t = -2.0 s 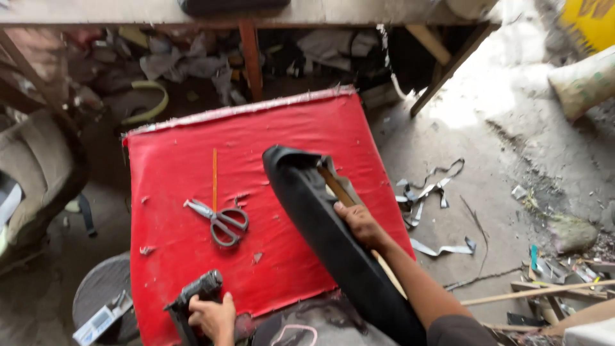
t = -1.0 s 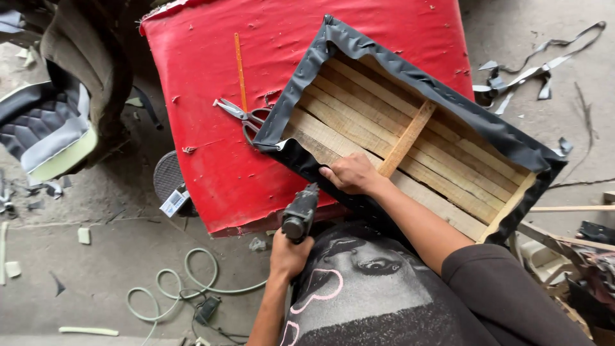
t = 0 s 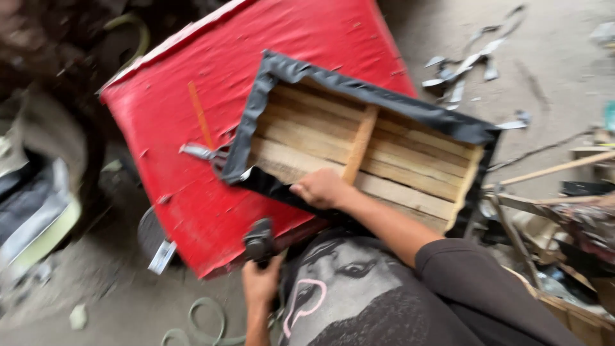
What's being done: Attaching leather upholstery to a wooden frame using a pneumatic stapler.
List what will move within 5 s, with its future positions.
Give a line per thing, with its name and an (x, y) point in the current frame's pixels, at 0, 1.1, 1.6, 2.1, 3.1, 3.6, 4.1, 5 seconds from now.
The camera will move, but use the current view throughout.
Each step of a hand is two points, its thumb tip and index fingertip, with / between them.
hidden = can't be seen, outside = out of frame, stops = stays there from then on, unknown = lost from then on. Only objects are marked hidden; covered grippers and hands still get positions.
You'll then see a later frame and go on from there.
wooden frame with black leather cover: (359, 149) (320, 159) (303, 154) (287, 149) (321, 174) (314, 166) (314, 157) (350, 132)
black pneumatic stapler: (258, 242) (236, 224) (234, 239) stops
left hand: (280, 256)/(277, 262) (269, 229)/(239, 226) (277, 203)/(237, 175) (324, 236)/(326, 195) (366, 180)/(362, 180) (377, 201)/(377, 187) (370, 182)/(370, 186) (256, 147)/(247, 141)
right hand: (292, 188)/(306, 194) (341, 209)/(353, 198) unknown

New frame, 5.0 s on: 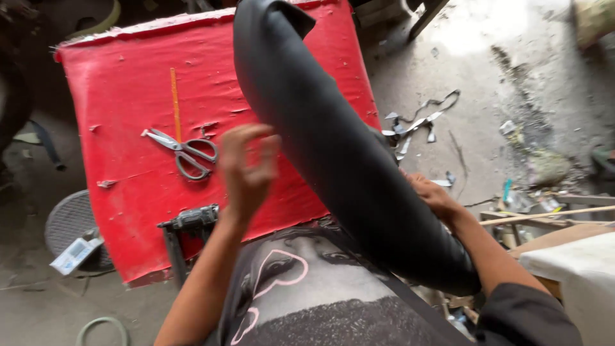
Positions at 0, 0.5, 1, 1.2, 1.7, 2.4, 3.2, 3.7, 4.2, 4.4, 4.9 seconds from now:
wooden frame with black leather cover: (341, 154) (358, 132) (318, 150) (288, 132) (285, 124) (285, 129) (285, 125) (306, 155) (320, 127) (323, 132) (318, 133)
black pneumatic stapler: (190, 231) (190, 231) (195, 228) (196, 227) (231, 241) (273, 227) (209, 227) (222, 220) stops
left hand: (272, 143)/(266, 135) (210, 253)/(191, 254) unknown
right hand: (405, 187)/(391, 182) (395, 198)/(381, 191) (352, 162)/(351, 191) (304, 156)/(307, 167) (268, 186)/(286, 195) (268, 189)/(283, 199) (265, 205)/(273, 179) (333, 198)/(337, 171) (333, 158)/(352, 135) (330, 153)/(348, 139) (334, 148)/(342, 150)

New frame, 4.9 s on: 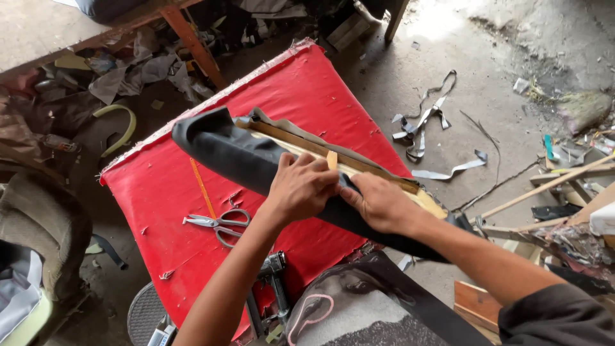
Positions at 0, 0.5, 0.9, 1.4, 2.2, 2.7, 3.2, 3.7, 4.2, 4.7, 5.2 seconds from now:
wooden frame with black leather cover: (322, 183) (322, 211) (321, 199) (319, 175) (314, 175) (314, 176) (315, 175) (315, 173) (316, 178) (312, 175) (321, 212)
black pneumatic stapler: (269, 281) (269, 281) (269, 281) (269, 281) (261, 281) (290, 280) (307, 270) (313, 272) (318, 272) (278, 289) (295, 306)
left hand: (340, 192)/(329, 188) (320, 237)/(318, 214) (325, 248)/(328, 227) (310, 237)/(317, 226) (287, 295)/(257, 283) (305, 301)/(304, 305) (315, 295)/(314, 298) (321, 300)/(320, 298) (324, 299)/(320, 293) (296, 308)/(271, 291) (316, 259)/(342, 224)
right hand: (340, 192)/(350, 187) (328, 237)/(341, 231) (327, 242)/(341, 234) (323, 236)/(326, 224) (315, 241)/(324, 227) (319, 239)/(323, 227) (319, 239)/(323, 228) (319, 234)/(325, 226) (323, 225)/(326, 226) (377, 256)/(370, 230) (384, 286)/(377, 253)

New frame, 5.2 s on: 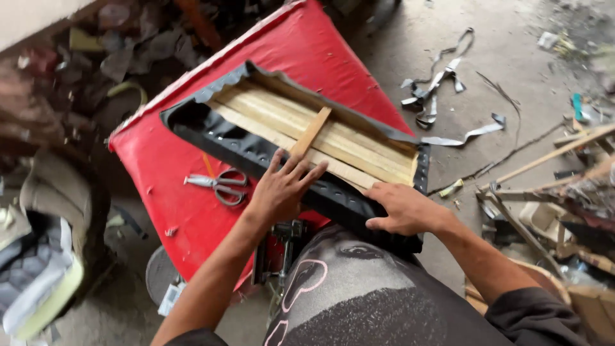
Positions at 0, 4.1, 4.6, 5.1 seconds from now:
wooden frame with black leather cover: (306, 154) hidden hidden (308, 173)

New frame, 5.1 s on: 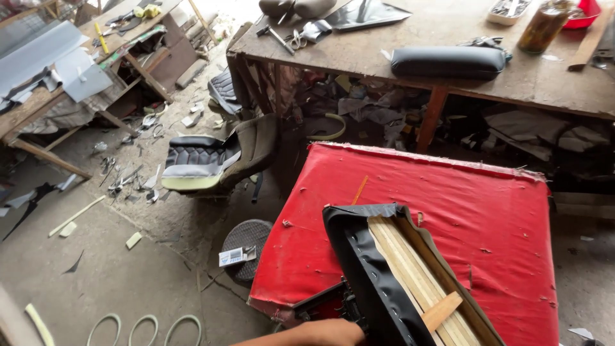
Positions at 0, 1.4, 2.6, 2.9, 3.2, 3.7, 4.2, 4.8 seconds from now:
wooden frame with black leather cover: (418, 293) (463, 236) (466, 238) (460, 238) (460, 239) (478, 239) (469, 242) (529, 270)
black pneumatic stapler: (332, 306) (366, 334) outside outside outside (343, 315) (354, 317) (368, 325)
left hand: outside/(379, 340) outside outside outside outside (342, 341)/(339, 309) (381, 307)/(378, 283) outside/(569, 345)
right hand: (470, 329)/(462, 319) outside outside outside outside (420, 332)/(454, 332) (458, 317)/(463, 345) outside

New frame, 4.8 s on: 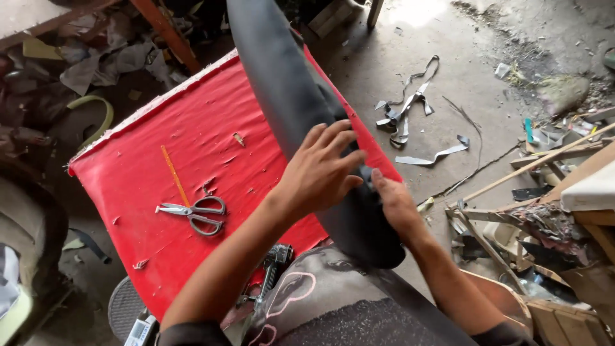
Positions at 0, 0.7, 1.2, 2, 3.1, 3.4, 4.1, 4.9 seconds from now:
wooden frame with black leather cover: (312, 125) (308, 131) (299, 147) (265, 136) (263, 145) stops
black pneumatic stapler: (274, 266) (274, 266) (274, 266) (258, 266) (272, 253) (286, 259) (294, 270) (277, 295)
left hand: (361, 186)/(363, 158) (362, 179)/(356, 187) (355, 136)/(366, 123) (277, 284)/(253, 266) (282, 273)/(274, 274) (294, 282)/(288, 278) (301, 293)/(296, 291) (284, 313)/(284, 306)
right hand: (373, 171)/(362, 194) (351, 193)/(351, 217) (346, 196)/(350, 227) (276, 204)/(291, 222) (281, 225)/(297, 230) (280, 226)/(297, 231) (280, 227)/(298, 232) (275, 224)/(290, 216)

